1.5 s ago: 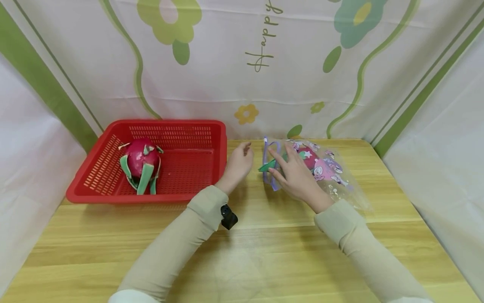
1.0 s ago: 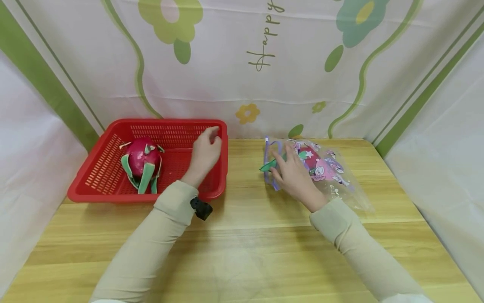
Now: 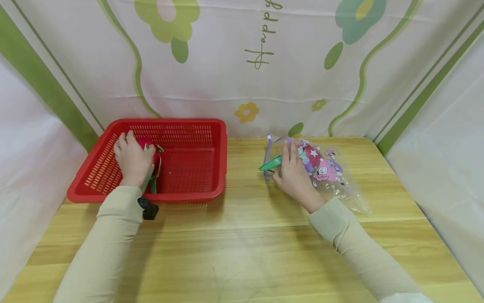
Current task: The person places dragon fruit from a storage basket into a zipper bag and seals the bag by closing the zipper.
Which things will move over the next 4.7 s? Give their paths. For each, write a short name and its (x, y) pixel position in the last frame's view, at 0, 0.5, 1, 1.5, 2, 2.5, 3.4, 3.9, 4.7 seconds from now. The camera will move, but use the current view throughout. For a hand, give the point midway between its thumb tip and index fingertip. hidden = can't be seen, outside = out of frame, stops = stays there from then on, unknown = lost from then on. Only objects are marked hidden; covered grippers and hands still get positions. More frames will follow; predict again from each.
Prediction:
pink dragon fruit with green leaves: (143, 158) (142, 159) (142, 158) (143, 157) (144, 156) (150, 151) (214, 138) (231, 139) (265, 158)
left hand: (136, 137) (137, 154) (135, 157) (134, 156) (134, 152) (141, 146) (201, 133) (220, 136) (257, 152)

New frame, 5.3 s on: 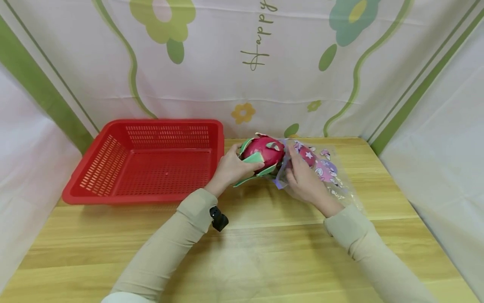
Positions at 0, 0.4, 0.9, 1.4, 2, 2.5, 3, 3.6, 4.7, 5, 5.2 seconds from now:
pink dragon fruit with green leaves: (263, 155) (264, 156) (269, 158) (272, 160) (276, 160) (278, 164) (279, 165) (280, 164) (284, 165) (286, 164) (288, 164)
left hand: (254, 154) (255, 155) (260, 159) (265, 163) (265, 163) (267, 167) (266, 165) (263, 157) (262, 168) (267, 166) (272, 166)
right hand: (288, 158) (287, 176) (288, 162) (286, 163) (284, 162) (285, 165) (284, 168) (282, 167) (280, 170) stops

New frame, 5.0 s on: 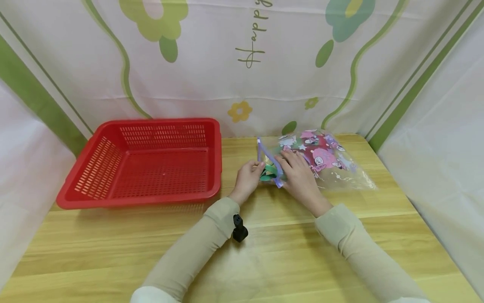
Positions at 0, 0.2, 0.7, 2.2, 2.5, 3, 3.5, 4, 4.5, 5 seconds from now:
pink dragon fruit with green leaves: (284, 162) (286, 162) (292, 162) (309, 166) (306, 168) (311, 165) (303, 160) (292, 162) stops
clear printed zipper bag with purple zip: (312, 159) (312, 159) (313, 159) (296, 155) (291, 155) (292, 152) (287, 148) (280, 146) stops
pink dragon fruit with green leaves: (317, 153) (317, 153) (317, 153) (275, 165) (269, 166) (270, 167) (263, 163) (255, 163) stops
left hand: (265, 165) (269, 165) (262, 158) (255, 131) (251, 130) (241, 125) (241, 117) (235, 110) (233, 113) (229, 115)
right hand: (275, 169) (276, 170) (279, 170) (322, 122) (321, 118) (340, 111) (344, 106) (332, 109) (330, 107) (307, 85)

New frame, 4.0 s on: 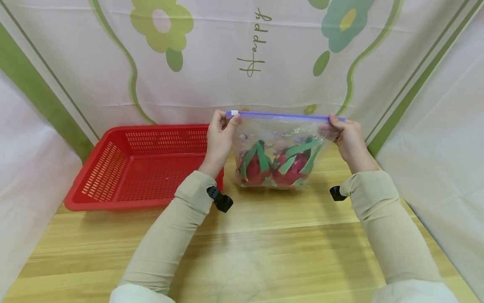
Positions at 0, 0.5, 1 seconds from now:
right hand: (328, 115) (327, 114) (304, 93)

